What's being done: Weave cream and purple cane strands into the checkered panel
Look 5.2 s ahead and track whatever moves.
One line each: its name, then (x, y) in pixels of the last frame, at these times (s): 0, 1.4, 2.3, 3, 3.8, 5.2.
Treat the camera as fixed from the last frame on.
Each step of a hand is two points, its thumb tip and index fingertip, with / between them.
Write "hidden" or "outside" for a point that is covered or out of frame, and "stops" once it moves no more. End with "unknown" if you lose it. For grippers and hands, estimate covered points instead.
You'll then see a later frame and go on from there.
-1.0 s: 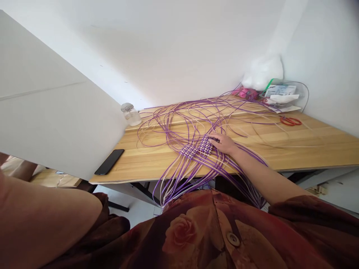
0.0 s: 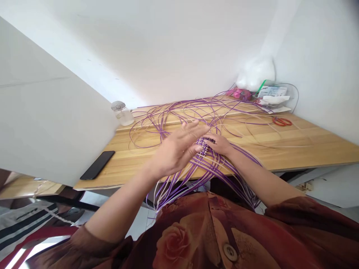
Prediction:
purple and cream checkered woven panel: (202, 146) (199, 147) (194, 148) stops
left hand: (195, 150)/(197, 139) (200, 157)/(201, 146) (191, 155)/(192, 148) (188, 163)/(188, 164) (190, 163)/(188, 164) (194, 166)/(191, 164)
right hand: (205, 141)/(202, 137) (203, 145)/(201, 139) (194, 149)/(199, 137) (195, 153)/(197, 137) (194, 153)/(197, 137) (197, 155)/(196, 137)

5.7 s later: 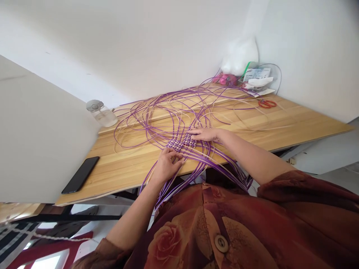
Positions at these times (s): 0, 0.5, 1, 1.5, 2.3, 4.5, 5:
left hand: (183, 161)/(182, 158) (181, 160)/(181, 159) (181, 160)/(181, 158) (181, 160)/(181, 158) (196, 164)/(191, 168) unknown
right hand: (190, 138)/(187, 133) (208, 139)/(190, 134) (205, 139)/(190, 133) (211, 140)/(191, 135) (197, 141)/(190, 129) stops

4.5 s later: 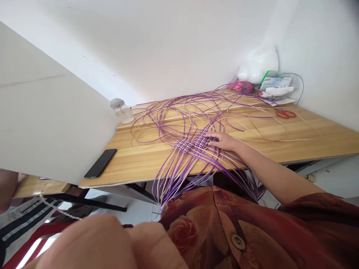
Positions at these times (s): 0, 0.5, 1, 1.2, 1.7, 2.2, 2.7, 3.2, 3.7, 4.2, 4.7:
right hand: (208, 143)/(203, 136) (208, 144)/(203, 137) (212, 139)/(205, 135) (214, 138)/(209, 129) (209, 144)/(206, 133) (212, 145)/(206, 133) (214, 146)/(208, 132) (214, 145)/(209, 132) (215, 146)/(207, 133) (218, 146)/(209, 134) (212, 147)/(209, 133)

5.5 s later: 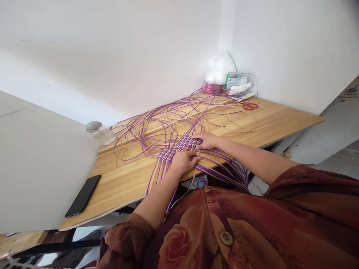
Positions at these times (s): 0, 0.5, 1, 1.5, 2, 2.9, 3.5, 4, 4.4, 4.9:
bunch of purple and cream cane strands: hidden hidden hidden hidden hidden (170, 141) (170, 138) (171, 140) (172, 138) (172, 127)
left hand: (199, 158)/(197, 156) (194, 156)/(196, 154) (174, 156)/(175, 152) (189, 171)/(177, 152) (189, 173)/(180, 157) (163, 148)/(166, 149) (170, 142)/(172, 145) (175, 142)/(176, 145) (175, 137)/(177, 138) (174, 123)/(179, 124)
right hand: (196, 149)/(190, 138) (191, 146)/(188, 140) (192, 147)/(190, 141) (191, 147)/(190, 142) (194, 145)/(190, 140) (190, 139)/(187, 136) (180, 142)/(177, 135) (180, 139)/(177, 132) (181, 138)/(178, 131) (179, 136)/(178, 136)

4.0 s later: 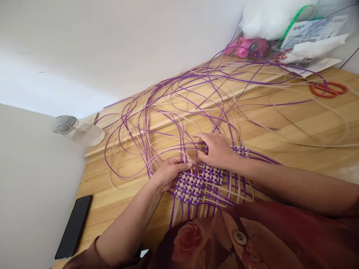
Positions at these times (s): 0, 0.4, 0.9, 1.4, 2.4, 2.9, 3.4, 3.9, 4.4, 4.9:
bunch of purple and cream cane strands: (188, 158) (189, 156) (189, 135) (188, 135) (174, 148) (185, 142) (194, 134) (194, 134) (194, 133) (203, 129)
left hand: (195, 165)/(195, 165) (196, 161)/(197, 153) (194, 131)/(201, 130) (198, 136)/(202, 136) unknown
right hand: (200, 151)/(194, 137) (201, 149)/(195, 136) (200, 151)/(198, 150) (185, 153)/(184, 149) (190, 148)/(189, 159) (191, 146)/(189, 155) (190, 144)/(190, 148) (190, 145)/(190, 149) (190, 146)/(193, 150) (193, 135)/(195, 135)

